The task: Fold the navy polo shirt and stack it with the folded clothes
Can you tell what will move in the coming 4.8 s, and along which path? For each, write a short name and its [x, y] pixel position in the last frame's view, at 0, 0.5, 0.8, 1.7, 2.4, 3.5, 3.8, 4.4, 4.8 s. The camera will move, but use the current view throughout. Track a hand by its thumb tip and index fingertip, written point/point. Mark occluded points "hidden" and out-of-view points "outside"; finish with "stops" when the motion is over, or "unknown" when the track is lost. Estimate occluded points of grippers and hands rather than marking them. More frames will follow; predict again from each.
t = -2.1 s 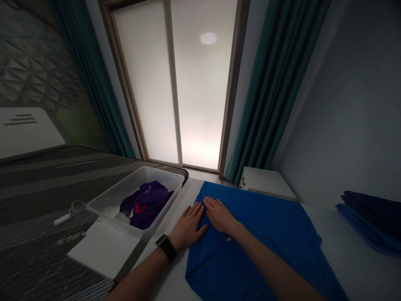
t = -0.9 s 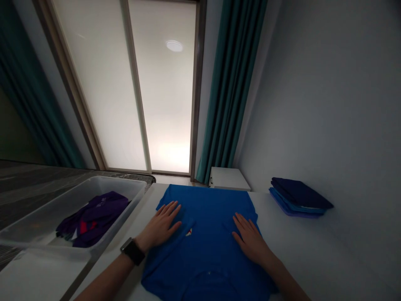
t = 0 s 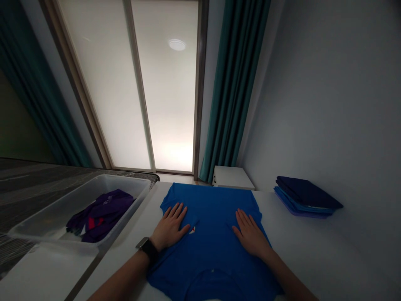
right hand: [231, 226]/[236, 212] [233, 230]/[237, 216] [235, 236]/[239, 219] [231, 223]/[232, 212] [191, 201]/[188, 195] [190, 198]/[186, 195] [214, 191]/[211, 191] [249, 190]/[250, 193] [256, 187]/[258, 189]

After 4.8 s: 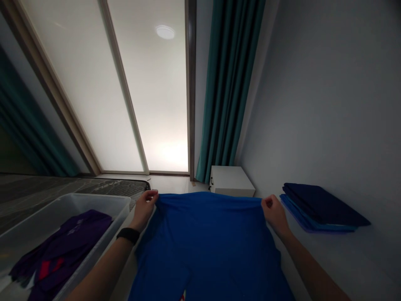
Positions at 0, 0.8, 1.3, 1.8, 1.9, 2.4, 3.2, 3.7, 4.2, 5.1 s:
blue shirt: [210, 251] [209, 261] [208, 259] [211, 255] [211, 255] [211, 255] [209, 247] [210, 247] [209, 247] [206, 250]
left hand: [158, 195]/[157, 194] [140, 230]/[140, 227] [140, 233]/[142, 233] [140, 225]/[147, 228] [147, 222]/[151, 222] [160, 201]/[162, 199] [158, 201]/[160, 202] [158, 201]/[160, 201] [157, 200]/[159, 199] [158, 200]/[159, 197]
right hand: [262, 199]/[263, 202] [279, 240]/[275, 235] [278, 242]/[278, 246] [267, 237]/[264, 234] [258, 237]/[254, 233] [234, 243]/[230, 242] [210, 203]/[208, 201] [211, 200]/[210, 201] [210, 197]/[210, 197] [252, 200]/[253, 202]

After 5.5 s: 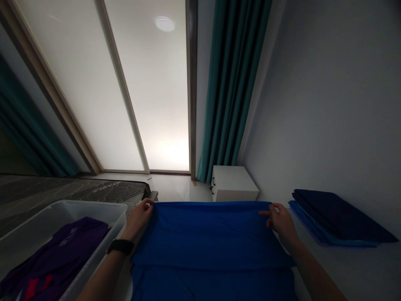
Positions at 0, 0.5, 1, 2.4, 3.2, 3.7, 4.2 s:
blue shirt: [212, 259] [214, 250] [215, 251] [212, 250] [214, 267] stops
left hand: [153, 206]/[154, 205] [160, 185]/[158, 182] [159, 181]/[158, 184] [158, 184]/[159, 182] [156, 222]/[151, 228] [149, 231]/[149, 228] [154, 216]/[154, 214]
right hand: [268, 204]/[269, 205] [269, 186]/[272, 187] [271, 188]/[274, 189] [263, 184]/[266, 185] [272, 226]/[274, 225] [276, 231]/[274, 222] [270, 226]/[269, 223]

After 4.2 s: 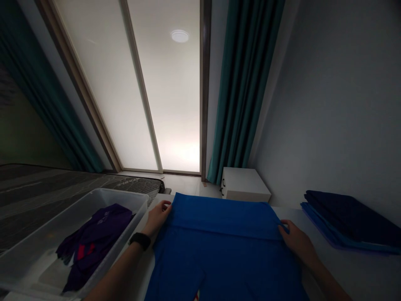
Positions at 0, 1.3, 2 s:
blue shirt: [224, 253] [219, 246] [220, 248]
left hand: [171, 206]/[171, 205] [177, 188]/[176, 194] [174, 196]/[172, 200]
right hand: [280, 224]/[280, 222] [268, 201]/[269, 205] [275, 212]/[273, 210]

